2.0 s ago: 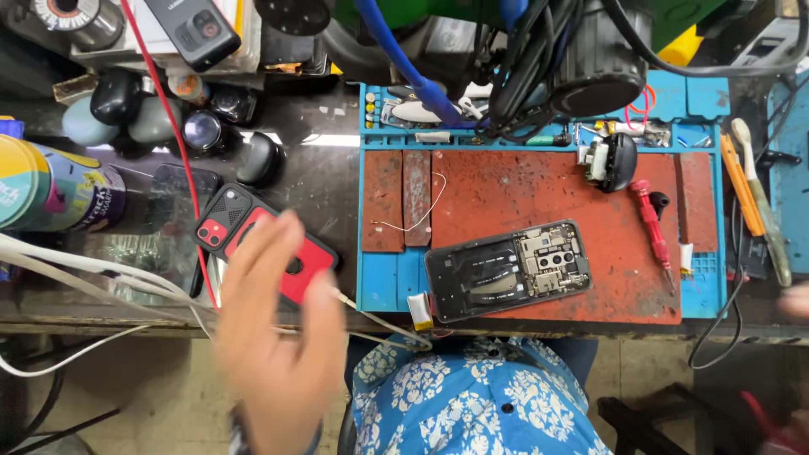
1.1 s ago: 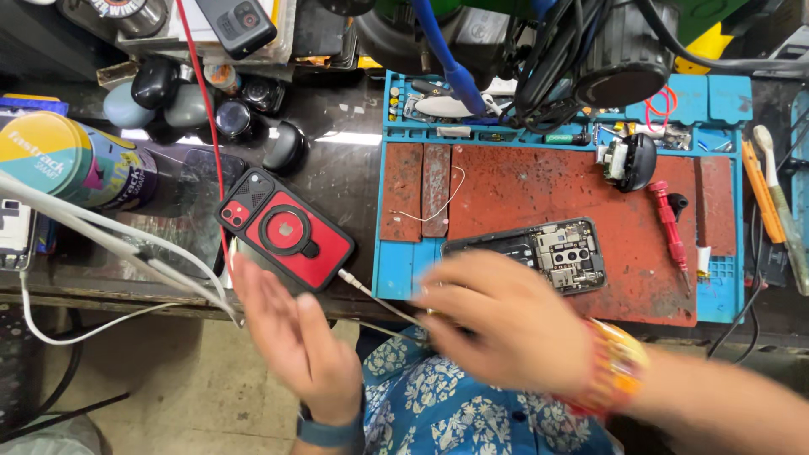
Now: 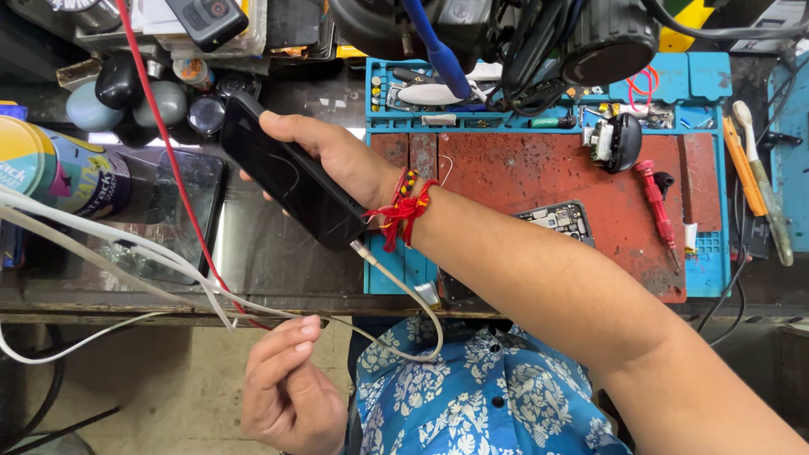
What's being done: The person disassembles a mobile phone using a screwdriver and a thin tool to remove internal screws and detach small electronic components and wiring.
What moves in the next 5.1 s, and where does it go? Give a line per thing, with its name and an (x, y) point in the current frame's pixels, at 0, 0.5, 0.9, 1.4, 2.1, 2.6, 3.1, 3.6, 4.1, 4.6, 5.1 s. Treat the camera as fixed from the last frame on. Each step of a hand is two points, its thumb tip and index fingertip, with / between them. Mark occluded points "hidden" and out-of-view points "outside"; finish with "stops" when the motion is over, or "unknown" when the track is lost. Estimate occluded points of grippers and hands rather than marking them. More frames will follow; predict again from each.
red phone in black ring case: (293, 172) (294, 167) (294, 165) (255, 156) (274, 235) (291, 234) stops
white charging cable: (412, 293) (409, 293) (394, 276) (392, 277) (443, 272) stops
opened black phone with exposed circuits: (554, 224) (554, 224) (554, 224) (554, 224) (554, 224) (554, 224) (554, 224) (554, 224) (540, 237) (535, 245) (521, 252)
left hand: (295, 348)/(301, 344) (332, 333)/(339, 323) (450, 331)/(443, 300) (441, 316)/(443, 302) (426, 326)/(432, 313) (422, 259)/(435, 237) (447, 263)/(451, 242) (491, 300)/(489, 262) (499, 298)/(502, 238) (495, 302)/(501, 230) (456, 307)/(448, 254)
right hand: (268, 115)/(242, 155) (276, 111)/(238, 149) (278, 110)/(241, 145) (226, 182)/(229, 144) (296, 264)/(281, 208) (651, 224)/(666, 202) (671, 266)/(680, 259) (626, 278)/(636, 274) (655, 300)/(618, 269) (576, 342)/(554, 279) (634, 330)/(612, 279)

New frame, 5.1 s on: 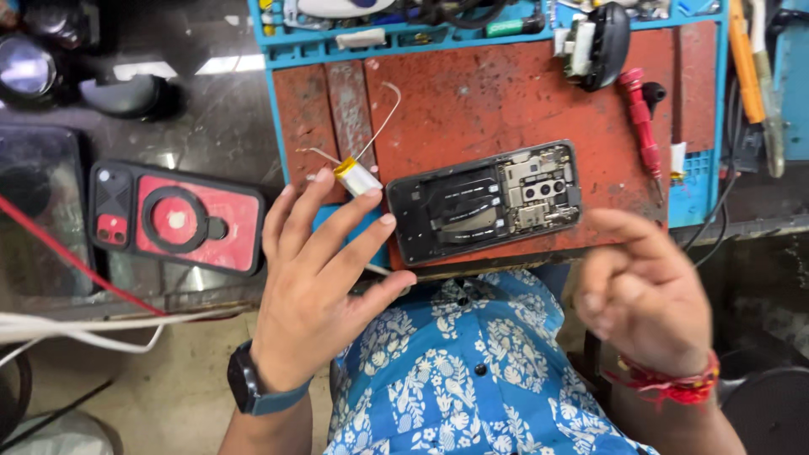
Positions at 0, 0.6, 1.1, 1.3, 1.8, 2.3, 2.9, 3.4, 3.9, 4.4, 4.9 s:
red precision screwdriver: (643, 126) (643, 126) (643, 126) (643, 126) (643, 126) (643, 126) (763, 179) (519, 160) (471, 162) (469, 164) (478, 216)
left hand: (409, 280)/(387, 219) (411, 267)/(396, 224) (329, 276)/(327, 260) (401, 391)/(406, 374) (445, 430)/(452, 416) (407, 292)/(399, 249) (422, 286)/(414, 248) (418, 277)/(417, 246) (418, 280)/(417, 248) (422, 279)/(416, 247) (413, 256)/(401, 235)
right hand: (627, 282)/(602, 217) (500, 376)/(504, 357) (471, 349)/(478, 341) (457, 346)/(459, 333) (466, 340)/(468, 329) (652, 178)/(682, 151) (774, 175)/(767, 148) (503, 184)/(505, 149) (466, 182)/(464, 155) (462, 187)/(464, 155) (490, 231)/(477, 198)

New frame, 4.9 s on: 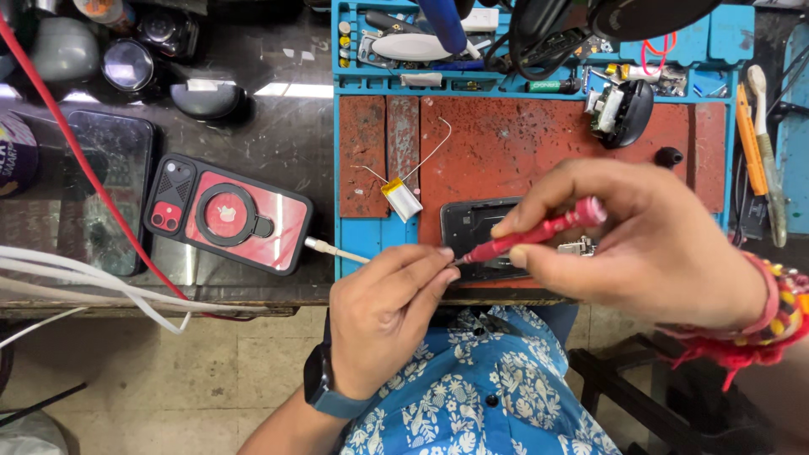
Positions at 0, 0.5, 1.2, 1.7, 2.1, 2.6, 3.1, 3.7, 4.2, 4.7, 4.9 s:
red phone in black ring case: (229, 215) (229, 215) (229, 215) (229, 215) (229, 215) (229, 215) (229, 215) (229, 215) (211, 212) (216, 207) (216, 207)
white charging cable: (349, 255) (349, 255) (349, 255) (349, 255) (349, 255) (349, 255) (349, 255) (349, 255) (361, 319) (437, 336) (437, 336)
red precision screwdriver: (531, 235) (519, 189) (457, 201) hidden hidden hidden hidden hidden (557, 181) (568, 178) (566, 182)
left hand: (449, 272)/(442, 252) (436, 271)/(436, 260) (448, 278)/(435, 269) (448, 277)/(435, 272) (449, 277)/(438, 273) (447, 278)/(438, 273) (445, 275)/(436, 270) (426, 270)/(428, 254) (348, 294)/(352, 275) (384, 245)/(370, 205) (412, 214)/(400, 173)
right hand: (528, 254)/(520, 225) (511, 205)/(528, 165) (463, 232)/(485, 203) (499, 235)/(477, 200) (494, 241)/(493, 203) (492, 238)/(486, 206) (484, 236)/(490, 207) (533, 214)/(540, 199) (561, 202)/(559, 174) (570, 203)/(569, 174) (566, 205)/(566, 176)

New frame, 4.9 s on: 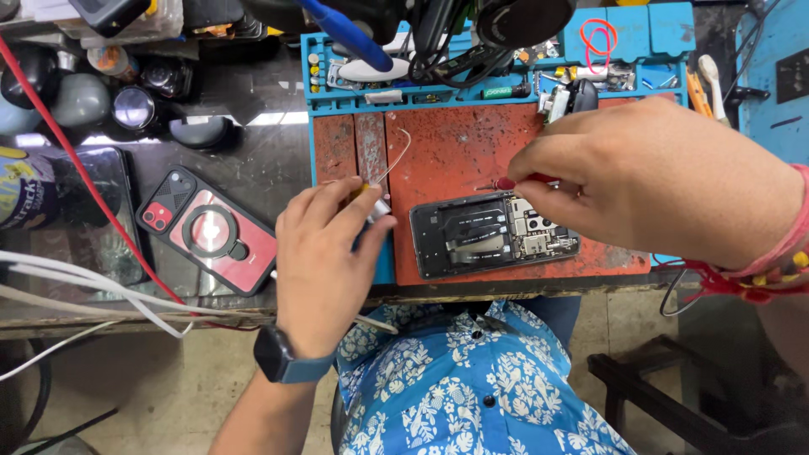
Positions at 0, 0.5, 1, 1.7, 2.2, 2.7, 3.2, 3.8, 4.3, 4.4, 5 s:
small silver battery with yellow tape: (375, 205) (380, 197) (406, 177) (446, 185) (344, 147) (330, 147) stops
red precision screwdriver: (522, 179) (520, 178) hidden hidden hidden (490, 172) (529, 160) (654, 133) (573, 161) (562, 162) (467, 216)
thin bent white wire: (393, 163) (429, 192) (442, 172) (461, 213) (446, 222) (446, 222) (471, 183) (480, 192) (442, 155) (434, 147) (434, 147)
left hand: (386, 223)/(370, 187) (365, 197)/(370, 182) (392, 181)/(393, 166) (427, 192)/(427, 172) (330, 168)/(337, 150) (403, 201)/(393, 184) (467, 186)/(455, 194) (472, 194)/(467, 194) (481, 164)/(488, 130) (485, 180)/(490, 154) (403, 215)/(423, 186)
right hand: (519, 200)/(521, 174) (525, 192)/(525, 172) (507, 201)/(480, 166) (505, 184)/(499, 174) (535, 181)/(500, 155) (509, 201)/(520, 168) (551, 184)/(552, 145) (642, 152)/(656, 120) (573, 174)/(580, 141) (560, 180)/(567, 146) (483, 238)/(496, 213)

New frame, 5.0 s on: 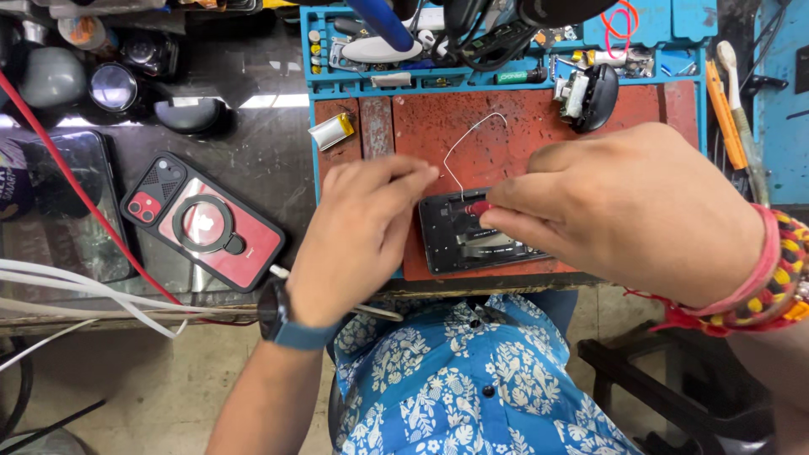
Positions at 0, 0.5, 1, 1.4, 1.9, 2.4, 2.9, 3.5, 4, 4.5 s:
red precision screwdriver: (482, 209) (467, 196) hidden hidden hidden hidden hidden hidden hidden hidden
opened black phone with exposed circuits: (480, 234) (480, 234) (480, 234) (480, 234) (480, 234) (480, 234) (438, 239) (435, 237) (432, 243) (430, 242)
left hand: (412, 206)/(434, 176) (440, 290)/(421, 235) (438, 286)/(419, 235) (437, 283)/(418, 228) (434, 280)/(415, 228) (421, 247)/(408, 218) (438, 272)/(422, 181) stops
right hand: (499, 233)/(512, 206) (479, 215)/(503, 198) (497, 240)/(453, 209) (463, 236)/(434, 191) (463, 226)/(451, 187) (477, 225)/(458, 201) (466, 245)/(471, 215) (458, 240)/(478, 220) (473, 253)/(451, 213) (468, 262)/(443, 211)

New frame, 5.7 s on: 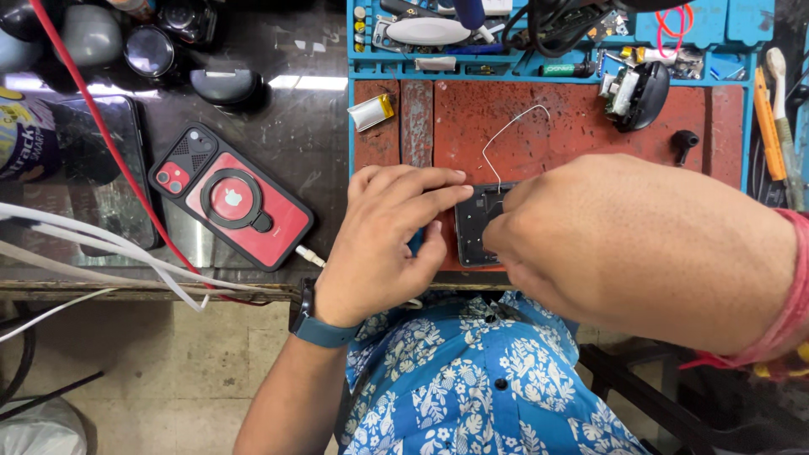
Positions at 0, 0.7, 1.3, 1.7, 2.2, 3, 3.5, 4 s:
left hand: (434, 229)/(465, 193) (447, 225)/(465, 191) (450, 224)/(463, 189) (450, 223)/(465, 189) (451, 225)/(467, 193) (455, 232)/(467, 194) (453, 233)/(467, 199) (453, 235)/(465, 210)
right hand: (541, 282)/(551, 262) (519, 258)/(543, 251) (525, 276)/(520, 243) (505, 276)/(504, 226) (562, 281)/(523, 249) (534, 286)/(552, 267) (539, 289)/(538, 271) (526, 310)/(514, 274)

